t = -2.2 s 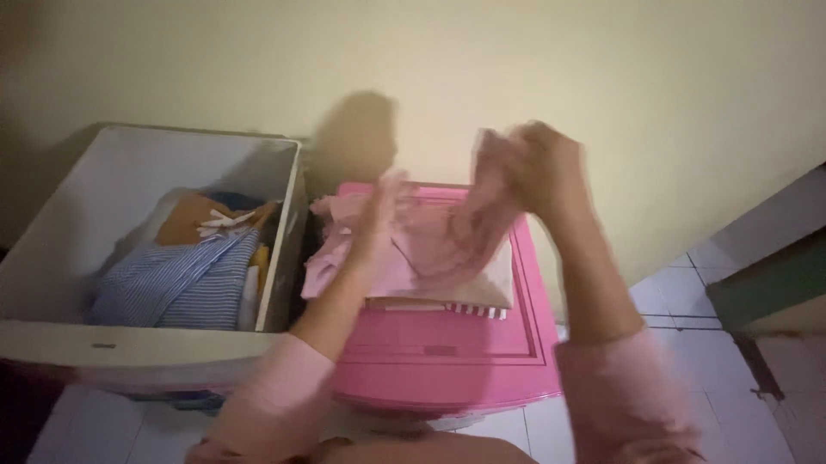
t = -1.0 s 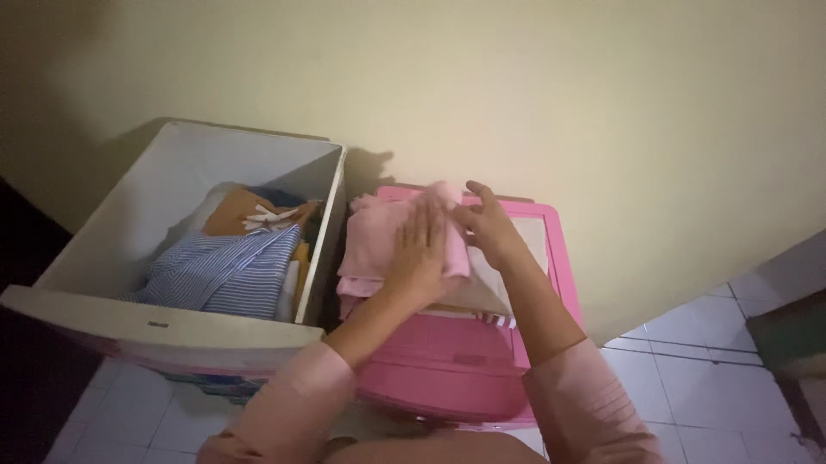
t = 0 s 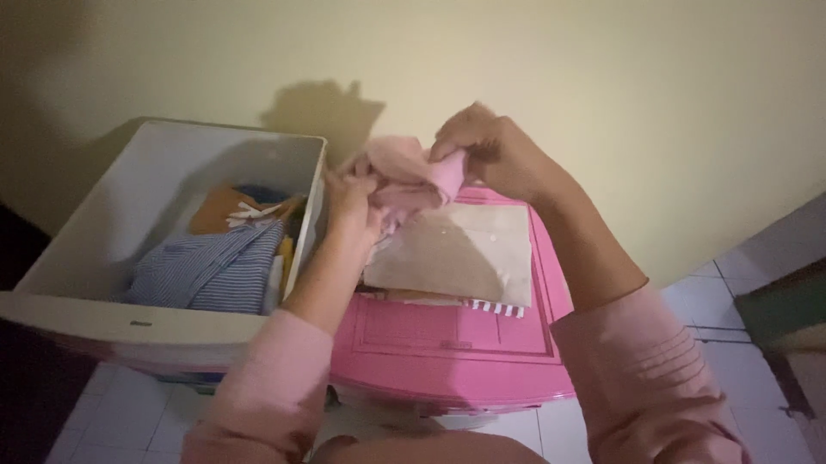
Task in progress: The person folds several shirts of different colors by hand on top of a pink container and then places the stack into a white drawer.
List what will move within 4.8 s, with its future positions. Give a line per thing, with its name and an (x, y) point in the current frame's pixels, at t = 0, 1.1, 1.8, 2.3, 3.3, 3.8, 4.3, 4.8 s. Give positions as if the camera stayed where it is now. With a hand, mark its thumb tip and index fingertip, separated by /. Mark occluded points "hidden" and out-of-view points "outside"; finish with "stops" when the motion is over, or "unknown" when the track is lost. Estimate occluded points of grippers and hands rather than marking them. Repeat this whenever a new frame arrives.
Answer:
pink ruffled shirt: (407, 180) (446, 239) (450, 240) (453, 241) (459, 246) (457, 267) (461, 258) (425, 140)
stack of folded clothes with beige top: (449, 255) (449, 255) (449, 255) (449, 255) (465, 286) (462, 312) (451, 295) (451, 295)
left hand: (376, 177)/(352, 151) (414, 263)/(411, 250) (389, 196)/(381, 176) (415, 274)/(422, 265) (427, 211)/(422, 220) (439, 233)/(430, 220) (510, 287)/(492, 217) (422, 170)/(421, 127)
right hand: (469, 168)/(439, 155) (497, 211)/(508, 202) (526, 204)/(540, 196) (500, 247)/(500, 224) (506, 233)/(523, 218) (508, 253)/(536, 229) (513, 242)/(536, 212) (457, 109)/(480, 76)

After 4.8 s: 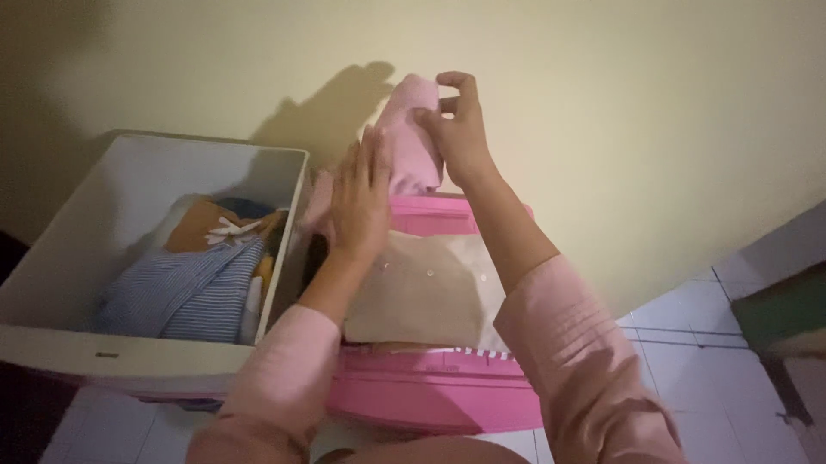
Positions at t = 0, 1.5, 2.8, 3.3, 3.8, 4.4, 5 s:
pink ruffled shirt: (394, 148) (424, 213) (381, 213) stops
blue striped shirt: (183, 294) (183, 294) (103, 303) outside outside (124, 264) (90, 223)
left hand: (392, 179)/(385, 137) (421, 244)/(411, 221) (217, 289)/(202, 289) (36, 212)/(47, 216) (60, 230)/(76, 222) (168, 245)/(161, 208) (118, 235)/(128, 200)
right hand: (421, 117)/(445, 81) (450, 236)/(465, 206) (209, 277)/(206, 265) (117, 213)/(133, 217) (65, 177)/(98, 194) (198, 199)/(202, 196) (148, 182)/(144, 154)

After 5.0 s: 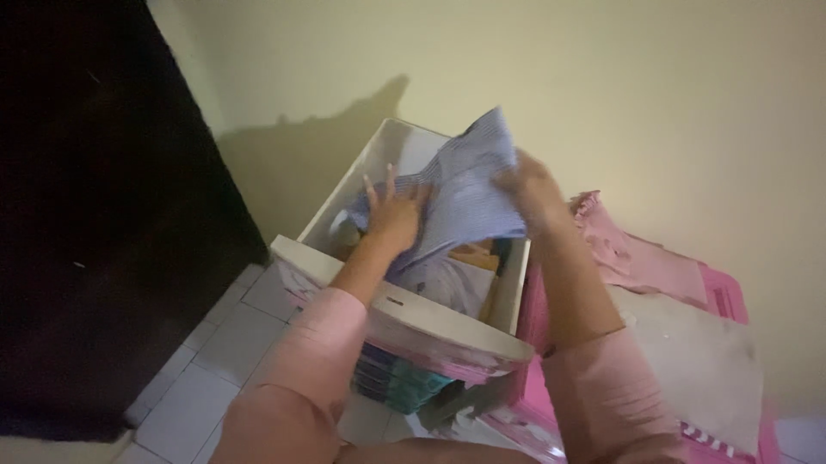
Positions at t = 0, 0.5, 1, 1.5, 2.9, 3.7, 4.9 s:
blue striped shirt: (452, 200) (452, 146) (447, 171) (454, 192) (649, 365) (670, 362) (662, 361)
left hand: (413, 209)/(427, 184) (426, 204)/(405, 156) (376, 201)/(379, 185) (380, 192)/(384, 192) (610, 403)/(615, 386) (597, 330)/(606, 302) (661, 364)/(652, 325)
right hand: (496, 180)/(490, 156) (479, 129)/(482, 88) (493, 157)/(495, 127) (501, 185)/(502, 168) (744, 402)/(763, 374) (653, 353)/(673, 327) (650, 361)/(669, 327)

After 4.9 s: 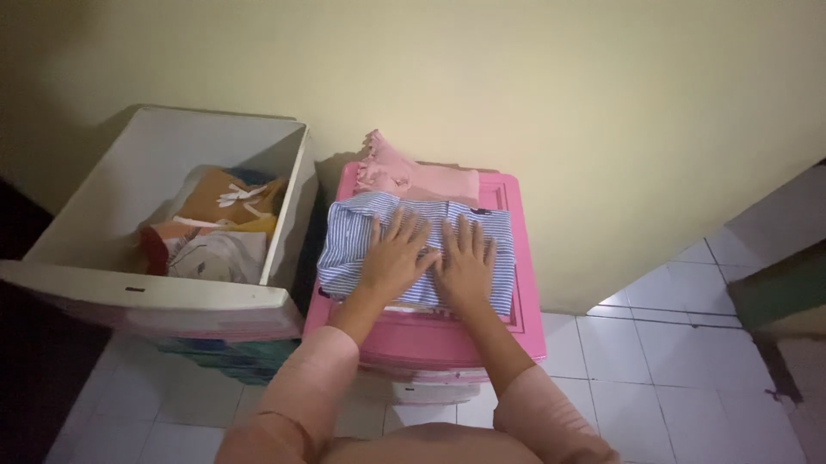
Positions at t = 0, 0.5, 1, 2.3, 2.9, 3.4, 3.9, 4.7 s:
white and red cartoon print shirt: (209, 254) (209, 254) (209, 254) (142, 221) (122, 135) (242, 114) (422, 202) (425, 246)
left hand: (436, 253)/(427, 221) (413, 250)/(413, 222) (183, 207)/(194, 190) (146, 196)/(115, 165) (186, 208)/(93, 146) (198, 171)/(199, 152) (382, 232)/(393, 218) (450, 238)/(442, 204)
right hand: (435, 254)/(447, 218) (435, 251)/(449, 225) (248, 225)/(252, 218) (147, 221)/(143, 177) (156, 116)/(139, 102) (295, 96)/(285, 86) (498, 198)/(509, 199) (456, 239)/(478, 206)

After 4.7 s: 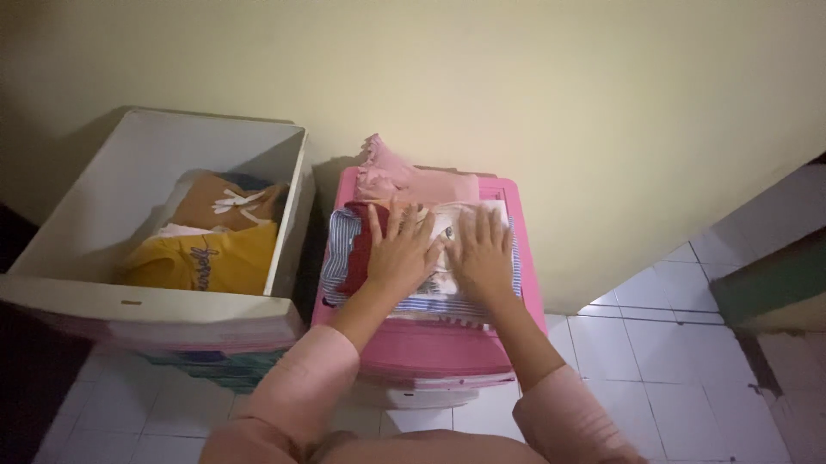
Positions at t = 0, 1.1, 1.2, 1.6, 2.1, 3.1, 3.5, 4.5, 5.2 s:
yellow lettered T-shirt: (204, 260) (204, 260) (204, 260) (188, 270) (148, 241) (139, 151) (287, 148) (419, 245) (411, 252)
left hand: (440, 243)/(431, 208) (290, 230)/(285, 205) (228, 220)/(230, 199) (136, 234)/(144, 216) (145, 204)/(146, 186) (240, 228)/(148, 163) (291, 220)/(284, 167) (432, 278)/(442, 256) (426, 231)/(406, 197)
right hand: (446, 243)/(467, 209) (319, 246)/(313, 220) (272, 243)/(267, 226) (258, 230)/(259, 216) (163, 219)/(157, 193) (183, 86)/(201, 68) (353, 86)/(365, 69) (514, 221)/(528, 180) (442, 225)/(455, 199)

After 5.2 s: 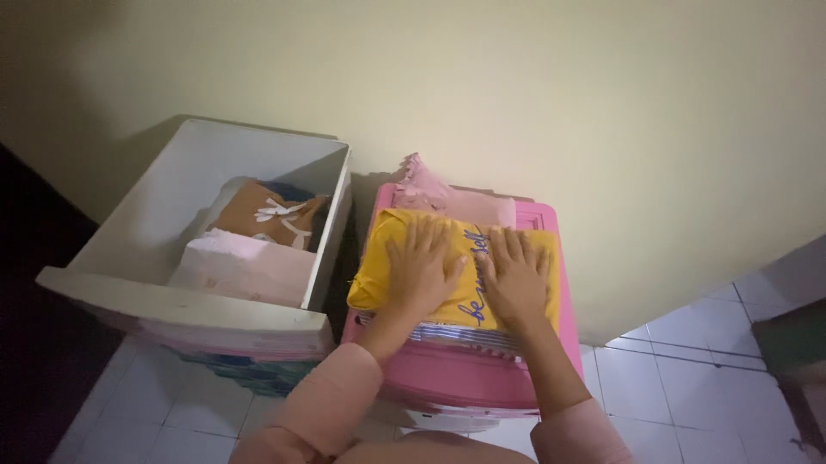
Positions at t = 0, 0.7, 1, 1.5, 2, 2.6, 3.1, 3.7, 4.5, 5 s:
pale pink lace-trimmed shirt: (245, 268) (245, 268) (245, 268) (254, 274) (237, 268) (238, 171) (395, 173) (455, 263) (469, 267) (469, 267)
left hand: (465, 260)/(446, 224) (361, 243)/(359, 207) (229, 231)/(228, 210) (185, 247)/(191, 228) (213, 247)/(218, 219) (169, 203)/(148, 179) (303, 215)/(294, 185) (437, 280)/(421, 217) (440, 262)/(422, 209) (465, 252)/(455, 218)
right hand: (481, 255)/(495, 229) (375, 271)/(376, 229) (275, 263)/(267, 243) (287, 259)/(249, 228) (192, 236)/(198, 215) (192, 148)/(214, 140) (438, 142)/(433, 132) (484, 245)/(501, 205) (472, 242)/(494, 215) (474, 250)/(493, 225)

